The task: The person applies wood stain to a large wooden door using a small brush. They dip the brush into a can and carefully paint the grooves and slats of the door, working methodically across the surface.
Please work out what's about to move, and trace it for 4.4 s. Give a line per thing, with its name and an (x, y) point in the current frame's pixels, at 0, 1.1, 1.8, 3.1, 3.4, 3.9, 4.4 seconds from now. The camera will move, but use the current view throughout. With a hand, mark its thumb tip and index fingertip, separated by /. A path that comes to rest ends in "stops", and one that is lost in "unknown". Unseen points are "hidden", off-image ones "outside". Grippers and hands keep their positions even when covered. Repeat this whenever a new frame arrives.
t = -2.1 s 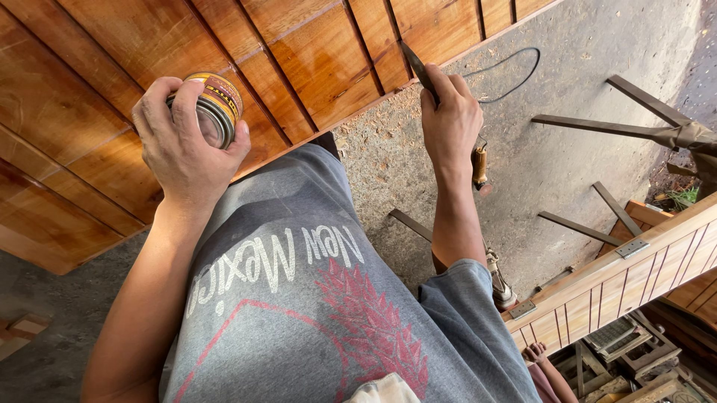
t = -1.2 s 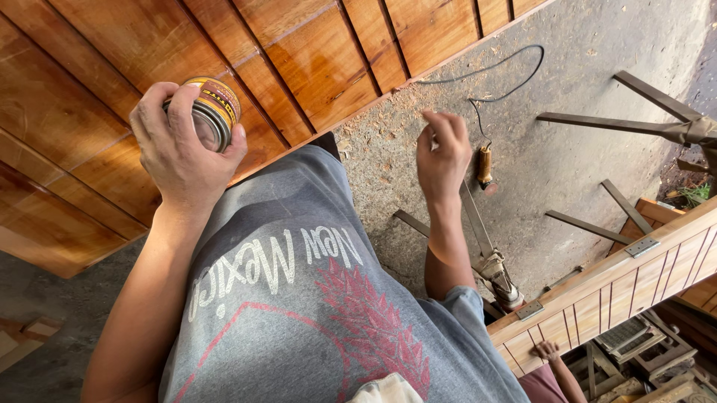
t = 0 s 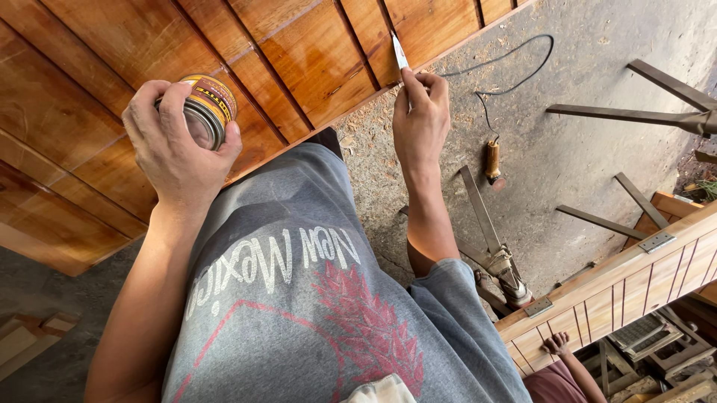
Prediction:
small pointed knife: (403, 63) (403, 64) (405, 62) (404, 56) (402, 54) (415, 39) (413, 39)
right hand: (404, 88)/(408, 70) (405, 86)/(407, 68) (414, 80)/(411, 66) (414, 77)/(411, 59) (409, 76)/(407, 59) (420, 65)/(419, 47) (420, 67)/(417, 49)

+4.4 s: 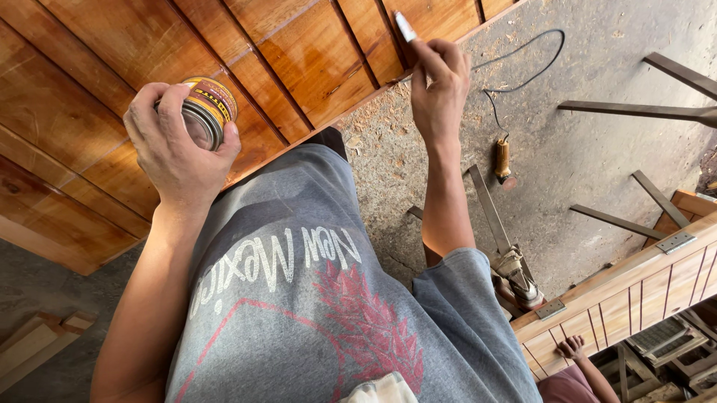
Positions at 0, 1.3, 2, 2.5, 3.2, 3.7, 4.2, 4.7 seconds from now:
small pointed knife: (411, 36) (471, 6) (457, 1) outside (423, 98) (423, 96) (403, 108) (382, 106)
right hand: (418, 63)/(415, 46) (467, 33)/(466, 12) (459, 31)/(458, 7) (465, 27)/(466, 7) (434, 112)/(432, 97) (431, 114)/(430, 98) (417, 113)/(411, 98) (394, 120)/(389, 103)

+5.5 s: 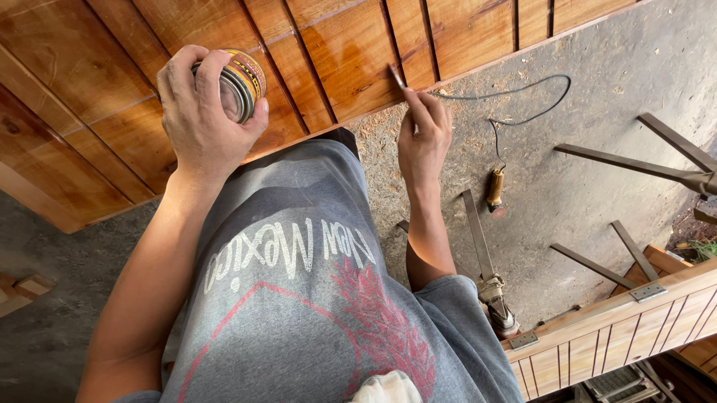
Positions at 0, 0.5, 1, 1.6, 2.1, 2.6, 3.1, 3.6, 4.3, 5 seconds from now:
small tin can with yellow and brown label: (237, 85) (233, 89) (217, 109) (214, 123) (209, 117) (210, 120) (209, 110) (212, 116) (97, 156) outside
small pointed knife: (403, 86) (392, 92) (391, 53) (372, 10) outside outside outside outside (319, 31) (18, 10)
left hand: (253, 106)/(226, 63) (258, 101)/(222, 60) (248, 129)/(193, 84) (246, 142)/(196, 100) (243, 137)/(191, 95) (245, 136)/(188, 91) (246, 134)/(189, 86) (246, 133)/(192, 92) (145, 176)/(52, 147) (23, 188)/outside
right hand: (410, 113)/(407, 93) (397, 110)/(394, 91) (401, 78)/(401, 50) (383, 33)/(378, 1) outside outside outside outside (329, 58)/(324, 42) (57, 36)/(30, 19)

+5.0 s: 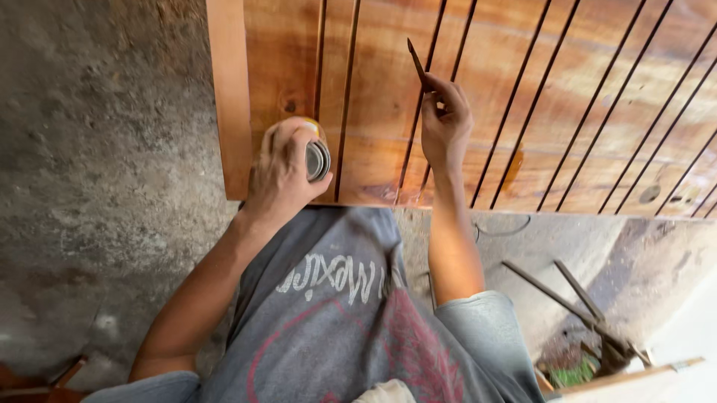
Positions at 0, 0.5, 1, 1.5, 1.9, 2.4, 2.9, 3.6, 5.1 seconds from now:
small tin can with yellow and brown label: (309, 151) (308, 153) (309, 154) (310, 152) (308, 153) (309, 153) (312, 153) (337, 164) (341, 175)
small pointed knife: (420, 71) (368, 153) (371, 146) (400, 142) (399, 122) (401, 147) (406, 151) (446, 179) (414, 237)
left hand: (327, 173)/(312, 136) (324, 175)/(312, 137) (326, 178)/(311, 139) (327, 176)/(312, 137) (328, 180)/(312, 137) (326, 178)/(313, 136) (328, 179)/(315, 139) (346, 188)/(341, 153) (345, 185)/(347, 158)
right hand: (428, 95)/(426, 80) (384, 173)/(376, 158) (383, 170)/(375, 152) (405, 163)/(404, 146) (408, 146)/(406, 129) (409, 166)/(408, 151) (406, 178)/(406, 162) (449, 197)/(454, 181) (413, 248)/(420, 236)

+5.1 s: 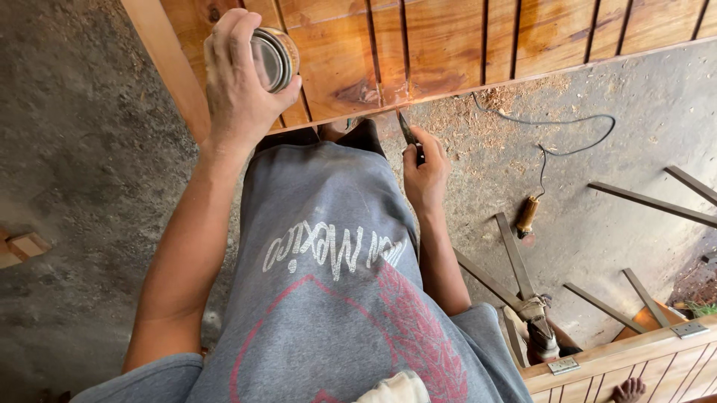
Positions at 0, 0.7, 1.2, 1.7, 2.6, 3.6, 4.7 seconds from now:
small pointed knife: (408, 132) (424, 134) (435, 100) (439, 110) (446, 106) (426, 94) (442, 93)
right hand: (412, 147)/(414, 129) (430, 147)/(431, 130) (447, 119)/(443, 102) (450, 119)/(446, 104) (455, 120)/(453, 104) (436, 116)/(433, 98) (458, 111)/(448, 95)

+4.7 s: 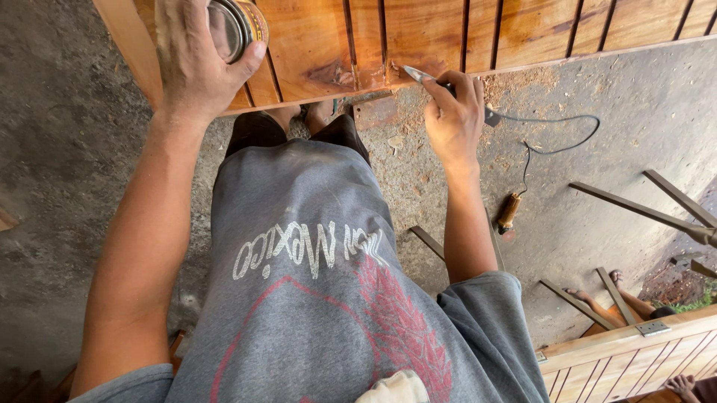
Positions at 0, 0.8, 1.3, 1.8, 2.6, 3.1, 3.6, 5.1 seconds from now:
small tin can with yellow and brown label: (236, 30) (237, 28) (237, 27) (234, 32) outside outside outside outside
small pointed knife: (420, 76) (417, 75) (415, 75) (391, 101) (282, 131) (256, 118) (256, 119) (234, 106)
left hand: (259, 51)/outside (254, 51)/outside (253, 50)/outside (267, 67)/outside (178, 33)/outside (143, 12)/outside stops
right hand: (436, 97)/(426, 79) (437, 91)/(425, 82) (440, 92)/(431, 79) (395, 114)/(394, 100) (287, 133)/(282, 120) (259, 135)/(256, 117) (255, 137)/(254, 120) (229, 126)/(229, 107)

